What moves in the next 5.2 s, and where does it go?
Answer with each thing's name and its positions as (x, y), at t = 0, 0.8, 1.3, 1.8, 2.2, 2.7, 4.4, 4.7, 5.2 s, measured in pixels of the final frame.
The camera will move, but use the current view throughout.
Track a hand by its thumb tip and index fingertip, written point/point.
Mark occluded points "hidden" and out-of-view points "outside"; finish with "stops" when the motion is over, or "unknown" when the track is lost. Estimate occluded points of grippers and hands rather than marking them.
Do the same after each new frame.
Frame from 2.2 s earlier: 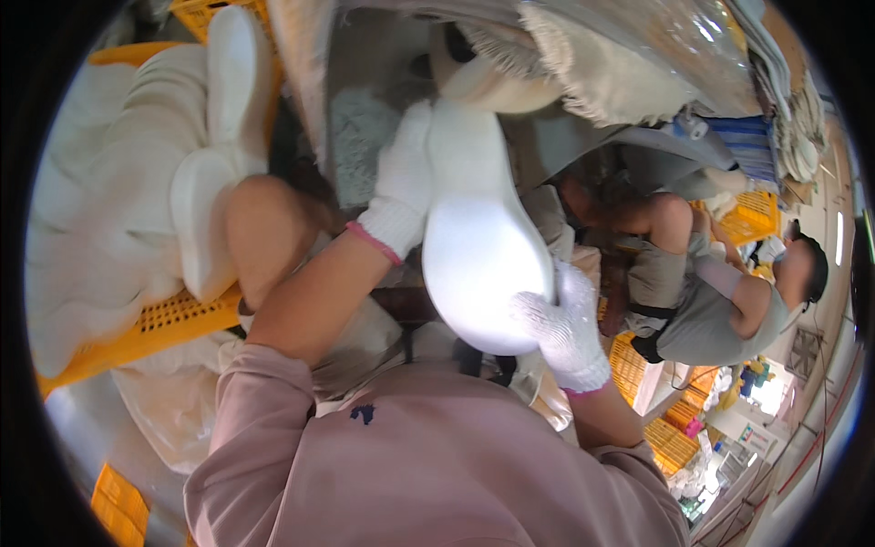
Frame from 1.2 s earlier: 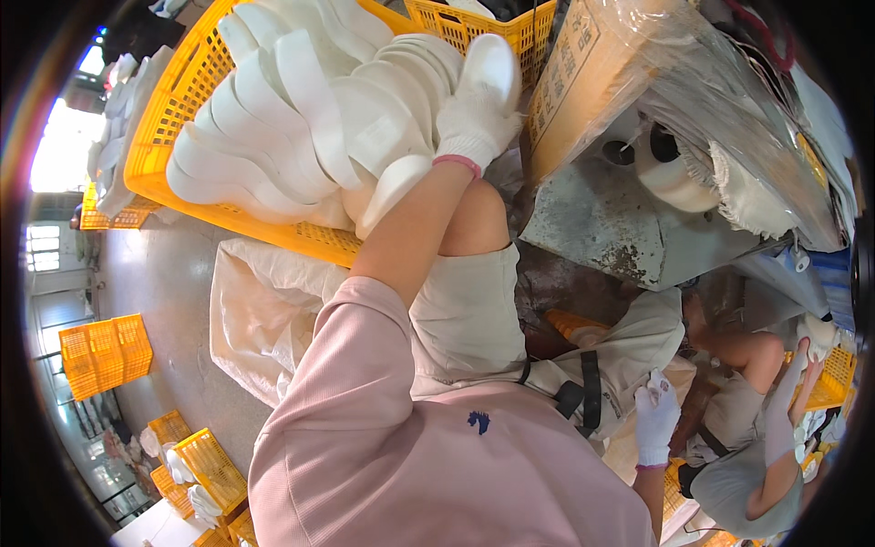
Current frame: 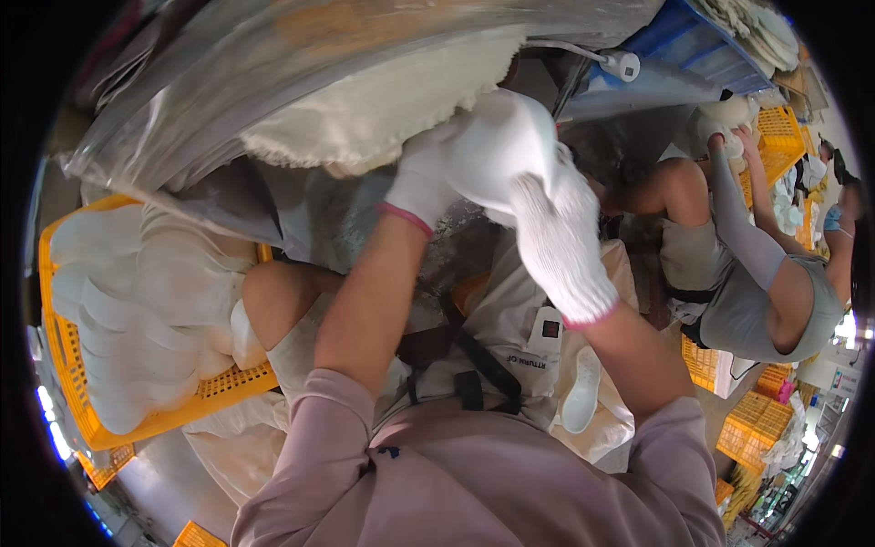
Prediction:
white shoe sole: (495, 148) (508, 129) (438, 233) (419, 242) (409, 205) (435, 277) (426, 246) (422, 244) (409, 199)
left hand: (459, 119)/(474, 115) (478, 114)/(479, 118) (453, 214)/(439, 191) (365, 184)/(423, 174) (382, 160)/(411, 155) (394, 158)/(437, 179) (374, 160)/(393, 145) (371, 180)/(403, 182) (354, 152)/(428, 127)
right hand: (523, 173)/(516, 156) (527, 178)/(566, 135) (466, 118)/(487, 108) (455, 318)/(433, 289) (407, 246)/(422, 238) (392, 284)/(392, 243) (376, 239)/(372, 188) (438, 340)/(444, 273) (420, 244)/(420, 224)

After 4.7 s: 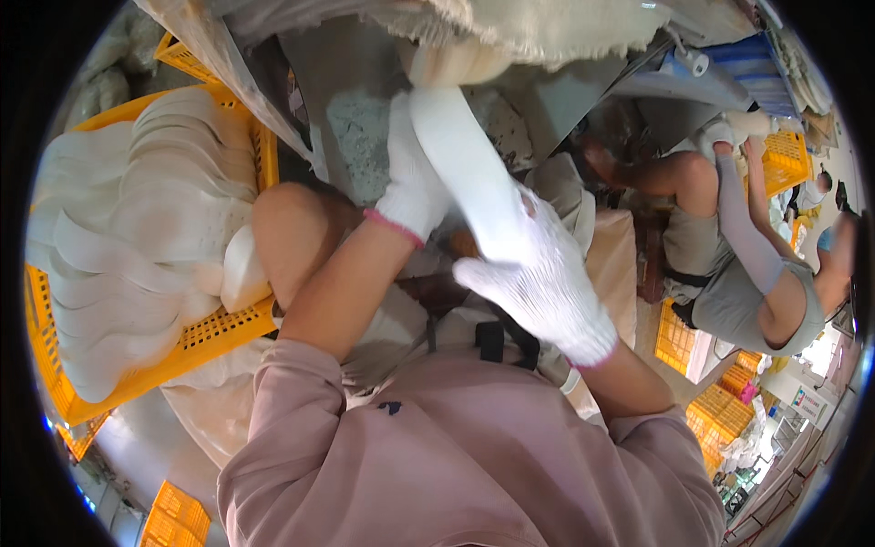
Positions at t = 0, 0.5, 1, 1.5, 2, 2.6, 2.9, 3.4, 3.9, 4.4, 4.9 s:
white shoe sole: (474, 178) (458, 130) (484, 128) (459, 124) (488, 187) (521, 221) (493, 205) (506, 213) (491, 219) (499, 190) (477, 154)
left hand: (413, 108)/(451, 114) (394, 77)/(478, 66) (438, 90)/(488, 92) (421, 74)/(467, 74) (416, 119)/(477, 112) (411, 122)/(469, 108) (409, 89)/(443, 77) (427, 97)/(460, 85) (424, 120)/(448, 118) (434, 90)/(461, 78) (445, 83)/(484, 84)
right hand: (483, 282)/(499, 210) (479, 176)/(479, 157) (482, 187)/(449, 128) (468, 169)/(474, 154) (506, 290)/(502, 253) (566, 304)/(555, 265) (530, 277)/(522, 238) (531, 306)/(519, 260) (519, 299)/(497, 273) (527, 285)/(522, 243) (507, 153)/(492, 147)

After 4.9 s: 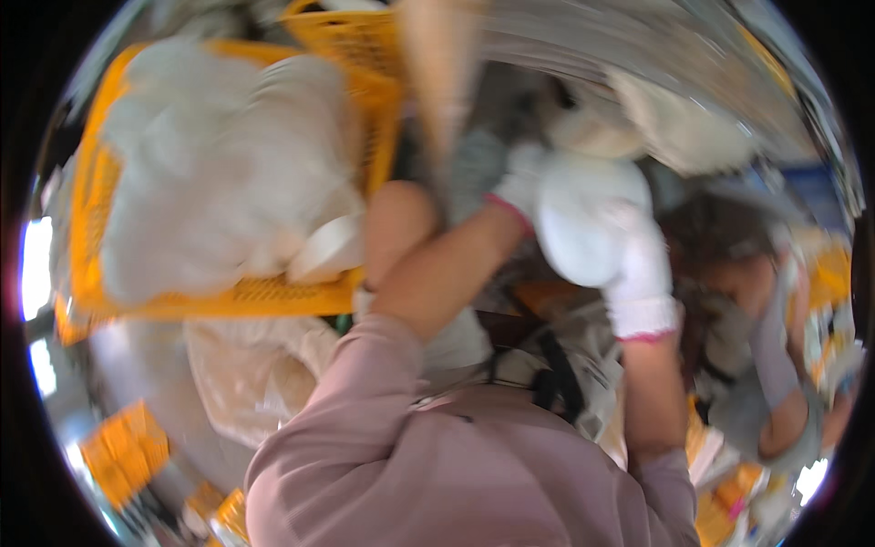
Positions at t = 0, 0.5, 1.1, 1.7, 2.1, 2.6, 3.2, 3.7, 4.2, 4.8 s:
white shoe sole: (588, 216) hidden hidden (654, 419) (654, 419) (654, 419) hidden hidden hidden hidden
white shoe sole: (328, 249) (346, 251) (634, 306) (632, 174) (651, 224) (590, 195) (590, 236) (584, 173) (574, 234) (578, 189)
left hand: (570, 144)/(600, 154) (346, 270)/(334, 231) (575, 277)/(553, 244) (562, 137)/(557, 143) (639, 199)/(632, 186) (574, 182)/(552, 167) (551, 154)/(587, 157) (563, 140)/(564, 134) (535, 119)/(593, 155) (543, 144)/(572, 154)
right hand: (612, 223)/(598, 213) (639, 387)/(650, 371) (690, 347)/(692, 329) (658, 203)/(667, 201) (651, 217)/(665, 186) (660, 148)/(656, 152) (575, 292)/(581, 258) (572, 185)/(579, 171) (553, 227)/(556, 210) (561, 228)/(588, 199)

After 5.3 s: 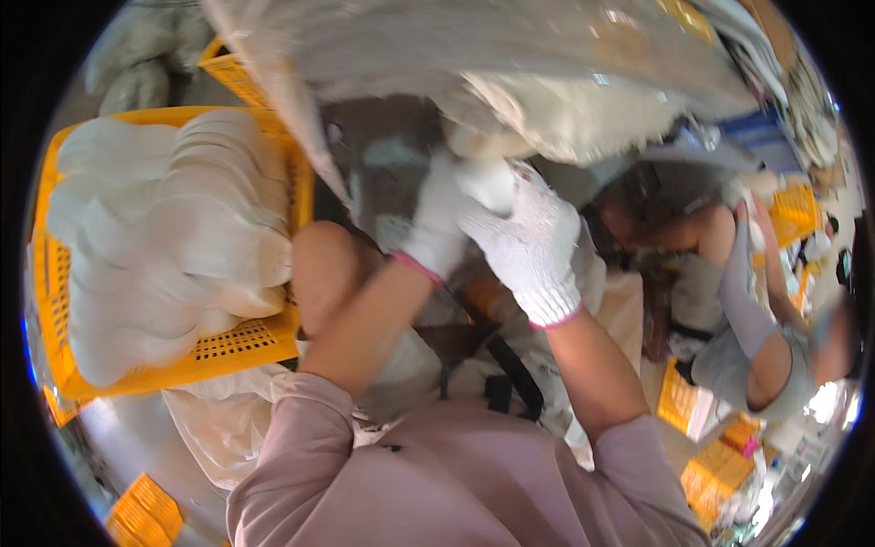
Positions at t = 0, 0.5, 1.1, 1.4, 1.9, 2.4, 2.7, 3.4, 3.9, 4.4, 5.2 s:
white shoe sole: (488, 186) (516, 266) (503, 236) (510, 245) (508, 258) (487, 279) (487, 262) (511, 246) (535, 282) (517, 263) (520, 220)
left hand: (453, 151)/(482, 156) (475, 150)/(498, 152) (451, 136)/(482, 145) (459, 153)/(481, 165) (416, 131)/(473, 132) (399, 140)/(478, 144) (394, 132)/(462, 130) (443, 164)/(457, 151) (468, 190)/(510, 179) (456, 185)/(508, 180) (527, 283)/(528, 240)
right hand: (471, 223)/(503, 192) (481, 263)/(475, 209) (471, 245)/(467, 226) (517, 307)/(510, 250) (549, 275)/(517, 275) (499, 334)/(481, 314) (508, 303)/(481, 288) (504, 304)/(523, 244) (530, 364)/(547, 319) (546, 301)/(529, 282) (525, 252)/(492, 254)

